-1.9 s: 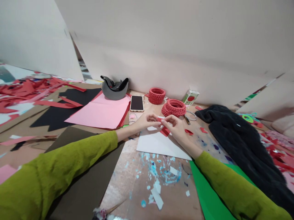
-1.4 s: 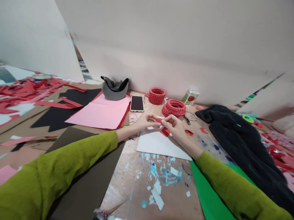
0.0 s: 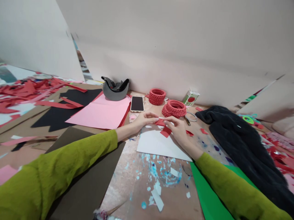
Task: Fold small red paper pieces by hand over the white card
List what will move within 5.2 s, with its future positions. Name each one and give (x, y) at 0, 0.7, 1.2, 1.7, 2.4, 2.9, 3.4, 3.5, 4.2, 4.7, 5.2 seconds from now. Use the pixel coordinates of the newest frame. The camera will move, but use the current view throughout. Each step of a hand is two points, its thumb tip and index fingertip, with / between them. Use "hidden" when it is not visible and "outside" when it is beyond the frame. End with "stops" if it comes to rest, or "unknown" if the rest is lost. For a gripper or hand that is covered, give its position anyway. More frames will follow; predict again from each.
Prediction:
left hand: (158, 120)/(158, 118) (159, 122)/(159, 120) (159, 122)/(159, 120) (159, 122)/(161, 119) (161, 126)/(161, 123) (160, 128)/(161, 125) (160, 123)/(157, 121) (159, 122)/(157, 120) stops
right hand: (165, 122)/(163, 120) (163, 122)/(161, 123) (164, 121)/(163, 122) (165, 124)/(161, 125) (163, 122)/(163, 122) (160, 124)/(163, 131) (159, 126)/(160, 130) (160, 125)/(160, 130) (164, 120)/(163, 123) stops

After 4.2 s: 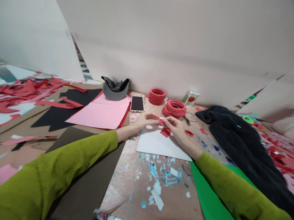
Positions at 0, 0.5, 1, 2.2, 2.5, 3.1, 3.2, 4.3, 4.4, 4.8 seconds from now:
right hand: (164, 120)/(163, 123) (162, 121)/(162, 123) (163, 120)/(162, 123) (162, 126)/(160, 124) (165, 124)/(162, 124) (161, 124)/(162, 125) stops

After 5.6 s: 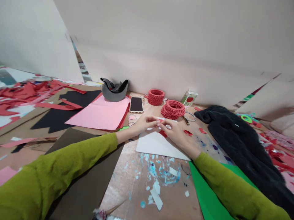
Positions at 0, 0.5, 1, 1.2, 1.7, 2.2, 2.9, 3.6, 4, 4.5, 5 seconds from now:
small folded red paper piece: (159, 124) (151, 119) (149, 118) (149, 118) hidden hidden hidden hidden hidden hidden hidden
small red paper piece: (163, 133) (163, 133) (164, 130) (165, 129) (161, 122) stops
left hand: (160, 124)/(160, 124) (155, 115)/(155, 116) (150, 112)/(151, 112) (150, 112)/(151, 112) (160, 125)/(160, 120) (159, 120)/(161, 121) (160, 123)/(161, 124) (159, 121)/(159, 121) (160, 124)/(160, 122) (160, 124)/(159, 123) (159, 121)/(160, 121)
right hand: (159, 125)/(160, 128) (167, 121)/(164, 120) (165, 131)/(162, 121) (165, 131)/(161, 122) (164, 122)/(164, 120) (164, 122)/(164, 123) (161, 121)/(160, 124) (165, 119)/(162, 123) (160, 123)/(161, 123) stops

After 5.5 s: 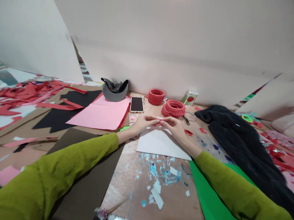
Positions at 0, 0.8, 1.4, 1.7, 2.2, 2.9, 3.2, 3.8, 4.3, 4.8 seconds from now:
left hand: (160, 122)/(161, 120) (161, 122)/(160, 122) (160, 122)/(161, 124) (160, 123)/(161, 124) (158, 121)/(159, 123) (160, 123)/(159, 127) (161, 124)/(160, 127) (162, 127)/(161, 129) (159, 120)/(159, 121) (160, 122)/(160, 122)

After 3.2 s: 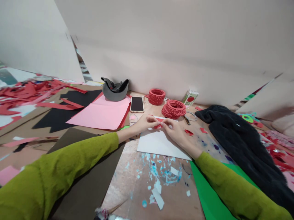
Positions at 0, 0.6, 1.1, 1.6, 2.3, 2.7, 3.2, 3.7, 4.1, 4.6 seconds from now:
left hand: (161, 124)/(160, 127) (162, 127)/(162, 129) (159, 120)/(159, 121) (160, 121)/(161, 122) (161, 124)/(160, 126) (162, 126)/(161, 128) (162, 125)/(160, 127) (160, 122)/(161, 119) (159, 120)/(157, 119) (159, 122)/(157, 120)

